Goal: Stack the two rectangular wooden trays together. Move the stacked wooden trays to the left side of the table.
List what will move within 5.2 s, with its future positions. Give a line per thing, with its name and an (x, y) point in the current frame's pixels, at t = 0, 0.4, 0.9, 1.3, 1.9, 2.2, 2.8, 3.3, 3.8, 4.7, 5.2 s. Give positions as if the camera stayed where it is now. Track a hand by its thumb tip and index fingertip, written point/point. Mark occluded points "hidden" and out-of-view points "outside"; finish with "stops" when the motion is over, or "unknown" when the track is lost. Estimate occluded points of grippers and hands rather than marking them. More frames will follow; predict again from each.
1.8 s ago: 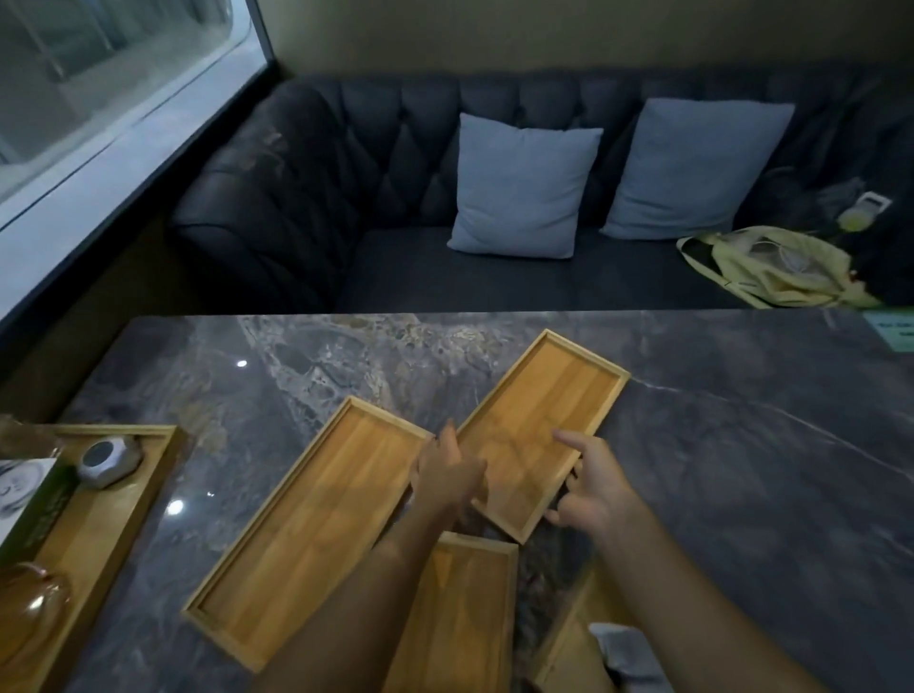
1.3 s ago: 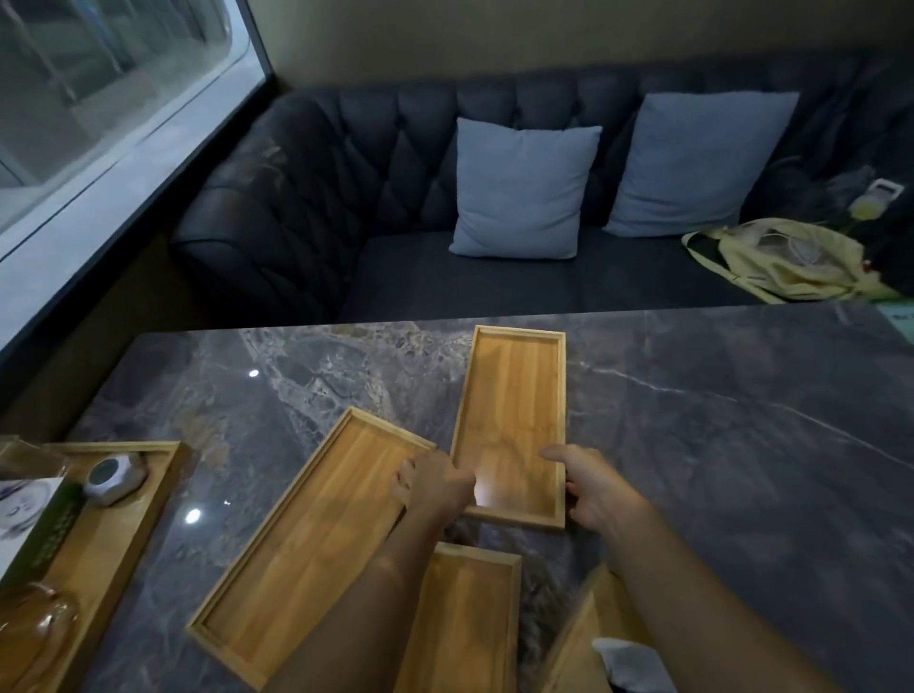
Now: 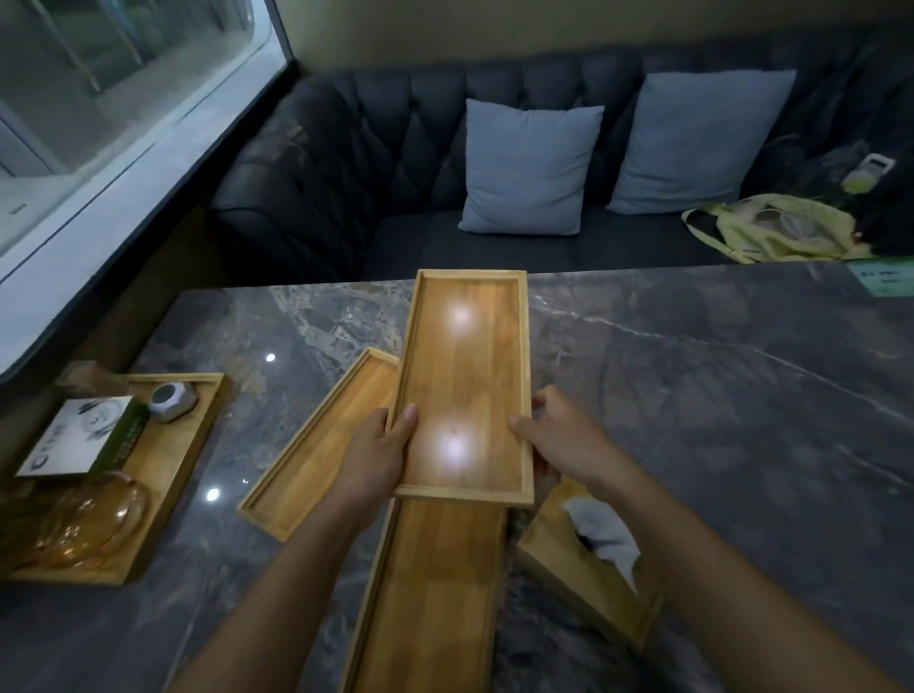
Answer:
rectangular wooden tray: (464, 383) (432, 468) (427, 607) (423, 619) (449, 567) (469, 536) (459, 558) (464, 545) (464, 548) (451, 569) (427, 677)
rectangular wooden tray: (431, 593) (431, 593) (431, 593) (431, 593) (469, 658) (487, 624) hidden hidden hidden hidden hidden
rectangular wooden tray: (331, 443) (331, 443) (331, 443) (331, 443) (331, 443) (331, 443) (331, 443) (331, 443) (331, 443) (331, 443) (351, 446)
left hand: (412, 398)/(417, 420) (370, 481)/(373, 514) (358, 596)/(376, 596) (357, 611)/(367, 648) (396, 568)/(398, 577) (416, 559)/(422, 525) (430, 669)/(425, 646) (424, 652)/(420, 638) (425, 651)/(420, 639) (434, 676)/(425, 607) (307, 472)/(278, 451)
right hand: (508, 411)/(515, 412) (483, 507)/(494, 472) (485, 630)/(492, 591) (487, 649)/(495, 597) (510, 600)/(504, 623) (532, 562)/(520, 585) outside/(502, 613) (540, 664)/(541, 640) (547, 660)/(547, 642) (521, 663)/(530, 611) (305, 513)/(332, 492)

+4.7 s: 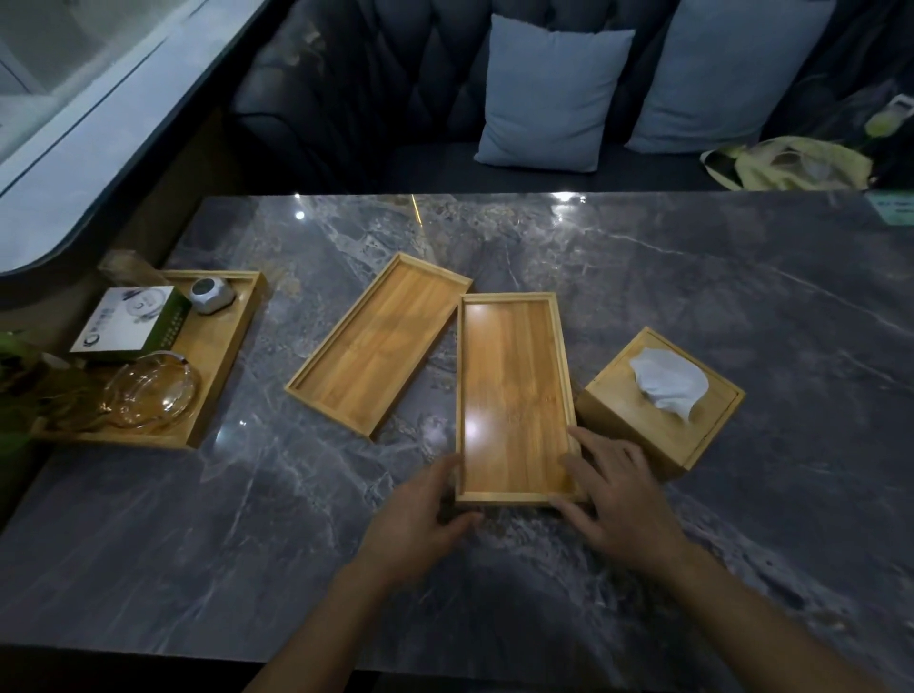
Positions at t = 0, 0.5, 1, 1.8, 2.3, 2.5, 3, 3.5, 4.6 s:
rectangular wooden tray: (516, 396) (505, 461) (505, 461) (505, 461) (505, 461) (505, 461) hidden hidden hidden
rectangular wooden tray: (381, 343) (385, 336) (368, 351) (472, 316) (517, 378) (515, 384) stops
left hand: (480, 509)/(470, 460) (353, 354)/(323, 337) (322, 368)/(307, 393) (409, 334)/(405, 370) (461, 396)/(456, 422) (460, 404)/(455, 423) (464, 410)/(459, 423) (478, 497)/(473, 480) (472, 500)/(463, 491)
right hand: (553, 505)/(562, 466) (364, 375)/(380, 368) (365, 355)/(363, 362) (529, 335)/(528, 363) (576, 394)/(576, 420) (572, 400)/(574, 421) (568, 404)/(576, 413) (567, 519)/(566, 481) (577, 512)/(574, 492)

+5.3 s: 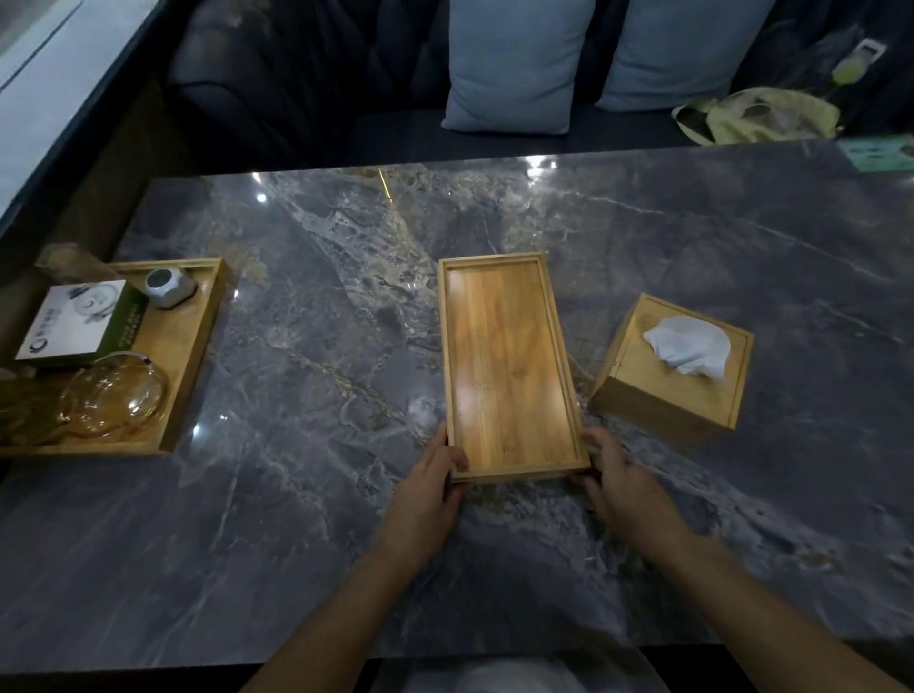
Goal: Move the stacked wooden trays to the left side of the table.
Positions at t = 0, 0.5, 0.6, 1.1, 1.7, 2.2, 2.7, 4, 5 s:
rectangular wooden tray: (507, 363) (508, 363) (508, 363) (508, 361) (499, 360) (385, 381) (269, 352) (222, 341) (221, 342)
left hand: (462, 481)/(464, 470) (430, 433)/(418, 402) (415, 402)/(415, 387) (440, 353)/(463, 340) (444, 362)/(443, 333) (334, 380)/(343, 351) (225, 349)/(225, 322) (182, 437)/(194, 442) (170, 440)/(198, 444)
right hand: (574, 472)/(577, 426) (588, 443)/(591, 405) (583, 404)/(575, 395) (562, 349)/(542, 345) (550, 343)/(533, 330) (433, 361)/(437, 345) (304, 335)/(321, 320) (262, 306)/(297, 290) (281, 323)/(301, 293)

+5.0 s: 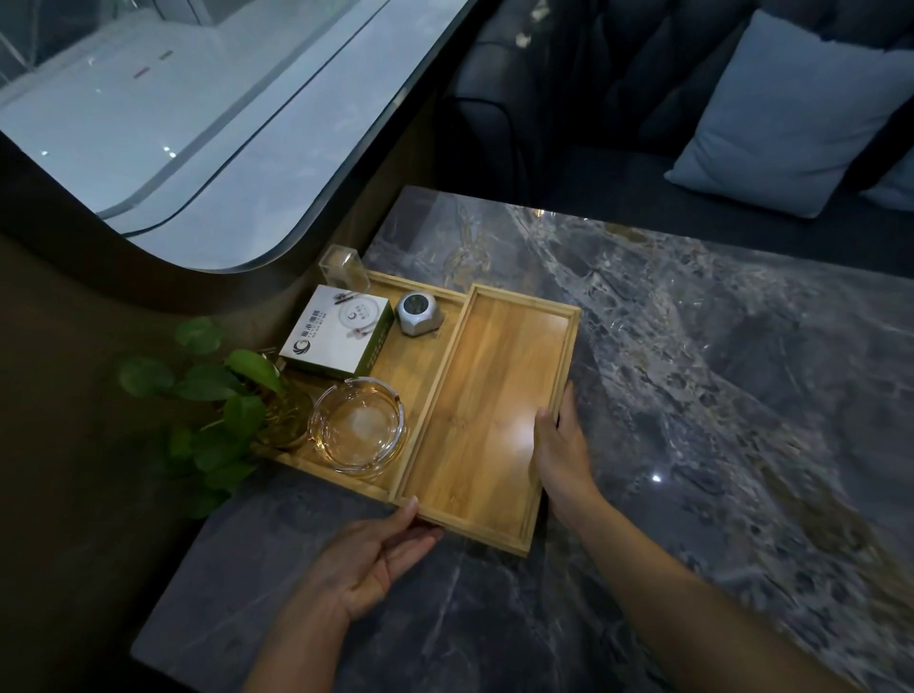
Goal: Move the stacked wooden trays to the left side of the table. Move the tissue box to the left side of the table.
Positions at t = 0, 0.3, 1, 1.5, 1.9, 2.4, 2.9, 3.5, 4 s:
rectangular wooden tray: (490, 414) (491, 416) (526, 409) stops
wooden tissue box: outside outside outside outside outside (869, 530) (534, 447) (337, 546) (328, 536)
left hand: (423, 515)/(435, 518) (423, 516)/(434, 518) (515, 523)/(523, 525) outside outside outside (558, 484)/(545, 446) (258, 574)/(264, 563) (221, 587)/(217, 591)
right hand: (543, 403)/(563, 370) (544, 406)/(564, 374) (620, 409)/(654, 381) outside outside outside (685, 447)/(678, 401) (354, 571)/(374, 508) (331, 562)/(376, 489)

